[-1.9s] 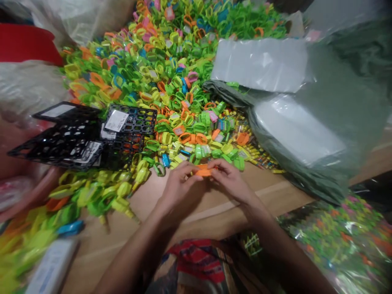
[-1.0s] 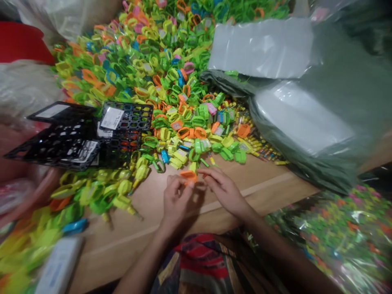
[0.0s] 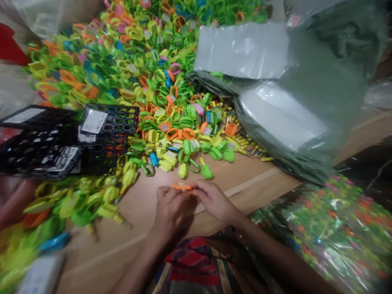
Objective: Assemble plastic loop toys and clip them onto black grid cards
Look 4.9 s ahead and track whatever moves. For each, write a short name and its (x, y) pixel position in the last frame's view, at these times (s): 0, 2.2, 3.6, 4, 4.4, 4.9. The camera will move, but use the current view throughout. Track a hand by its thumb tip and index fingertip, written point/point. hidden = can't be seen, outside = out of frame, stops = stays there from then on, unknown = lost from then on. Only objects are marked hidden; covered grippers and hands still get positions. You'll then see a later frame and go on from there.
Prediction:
orange plastic loop: (182, 188) (132, 196) stops
large green plastic sack: (300, 94) (307, 87) hidden hidden hidden (302, 90)
right hand: (192, 192)/(186, 192) (263, 115)/(261, 113) unknown

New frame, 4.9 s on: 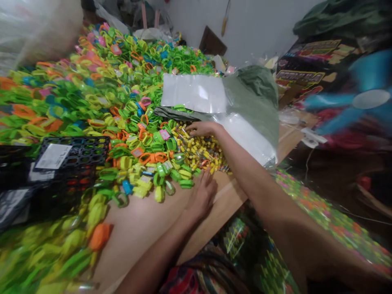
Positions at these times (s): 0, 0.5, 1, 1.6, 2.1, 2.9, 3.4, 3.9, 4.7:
green plastic loop: hidden (186, 182) (180, 184) (167, 196) (164, 199) (109, 213) (95, 237) (79, 264) (79, 264)
yellow plastic loop: (159, 194) (159, 194) (159, 194) (159, 194) (159, 194) (159, 194) (159, 194) (158, 192) (163, 202)
small yellow-capped tube: hidden hidden (212, 179) (180, 202) (174, 204) (137, 210) hidden hidden hidden
small yellow-capped tube: hidden hidden hidden hidden hidden hidden (192, 203) (178, 205) (174, 209)
left hand: (213, 191)/(217, 183) (183, 191)/(188, 189) (184, 192)/(184, 193) (172, 207)/(175, 200) (169, 209)/(172, 204) (119, 222)/(118, 215) unknown
right hand: (189, 136)/(185, 131) (215, 168)/(210, 168) (212, 178)/(207, 176) (180, 204)/(174, 198) (174, 207)/(171, 204) (161, 219)/(159, 196) (180, 208)/(181, 198) (176, 207)/(172, 205) (174, 209)/(168, 212)

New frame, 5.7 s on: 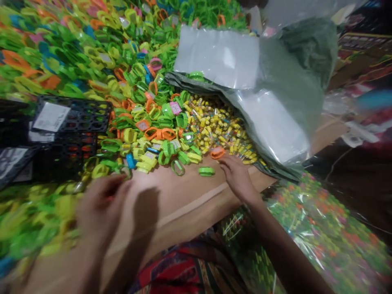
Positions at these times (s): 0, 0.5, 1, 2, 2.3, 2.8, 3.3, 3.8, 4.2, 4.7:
green plastic loop: (206, 171) (201, 171) (176, 177) hidden hidden hidden hidden hidden hidden hidden
orange plastic loop: (217, 153) (217, 153) (217, 153) (215, 156) (205, 163) (180, 173) (179, 175) (169, 177) (170, 180) (172, 185)
small yellow-capped tube: hidden (215, 173) (187, 184) (129, 181) stops
right hand: (222, 164)/(216, 162) (214, 174)/(213, 169) (185, 188)/(182, 183) (222, 160)/(216, 157) (212, 170)/(207, 169) (208, 172)/(201, 168) (190, 185)/(185, 182) (181, 188)/(175, 183) (181, 192)/(174, 188) (177, 191)/(172, 192)

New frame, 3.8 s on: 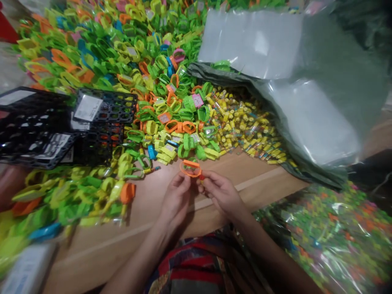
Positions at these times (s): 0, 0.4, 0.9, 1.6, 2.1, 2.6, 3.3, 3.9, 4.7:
orange plastic loop: (191, 169) (191, 172) (193, 177) (107, 170) stops
green plastic loop: (195, 162) (195, 162) (195, 162) (195, 162) (193, 169) (192, 168) (136, 171) hidden hidden
yellow plastic loop: hidden hidden hidden (164, 158) (164, 158) (164, 158) (164, 158) (164, 157) (185, 170)
small yellow-capped tube: hidden hidden hidden (233, 153) (207, 174) (203, 179) (156, 174) (155, 174) (153, 174)
small yellow-capped tube: hidden hidden hidden hidden hidden hidden hidden (223, 161) (195, 180)
left hand: (193, 175)/(194, 176) (194, 176)/(194, 176) (193, 180)/(197, 180) (177, 173)/(182, 169) (196, 174)/(193, 175) (200, 181)/(204, 176) (147, 180)/(147, 177) (165, 166)/(167, 164) (189, 180)/(194, 177)
right hand: (203, 180)/(196, 175) (204, 184)/(195, 180) (199, 183)/(193, 184) (234, 155)/(235, 158) (206, 177)/(201, 171) (201, 182)/(196, 174) (218, 163)/(212, 161) (224, 163)/(221, 160) (195, 180)/(190, 176)

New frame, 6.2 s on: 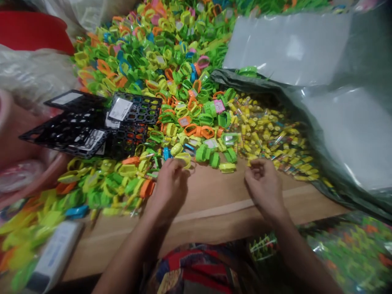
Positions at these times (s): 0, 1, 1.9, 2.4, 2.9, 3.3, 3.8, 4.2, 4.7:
yellow plastic loop with sticker: hidden (186, 166) (186, 166) (186, 166) (186, 166) (192, 167) (188, 166) (192, 164) (197, 172)
small yellow-capped tube: (249, 164) (211, 187) (209, 186) hidden hidden hidden hidden hidden hidden
small yellow-capped tube: hidden hidden hidden hidden hidden (241, 174) (238, 174) (207, 183) (206, 185)
right hand: (244, 167)/(248, 162) (210, 189)/(204, 183) (207, 185)/(206, 184) (204, 190)/(198, 187) (252, 164)/(240, 161) (241, 174)/(238, 171) (239, 177)/(235, 168) (206, 185)/(203, 180) (205, 187)/(201, 181)

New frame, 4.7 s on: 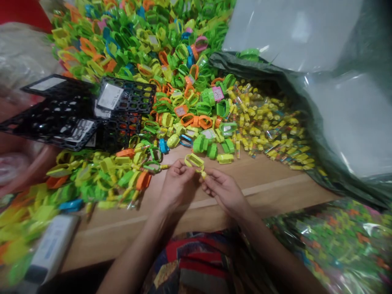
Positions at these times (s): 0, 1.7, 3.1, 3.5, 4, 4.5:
yellow plastic loop: (225, 158) (223, 159) (203, 166) (204, 165) (204, 169) hidden
small yellow-capped tube: hidden (242, 158) (215, 175) (217, 175) hidden hidden
left hand: (201, 168)/(194, 168) (224, 167)/(225, 164) (207, 169)/(202, 169) (209, 169)/(202, 170) (212, 173)/(208, 173) (178, 159)/(177, 157)
right hand: (203, 178)/(198, 172) (237, 163)/(238, 151) (217, 173)/(209, 173) (219, 176)/(210, 173) (211, 175)/(205, 177) (268, 168)/(254, 164)

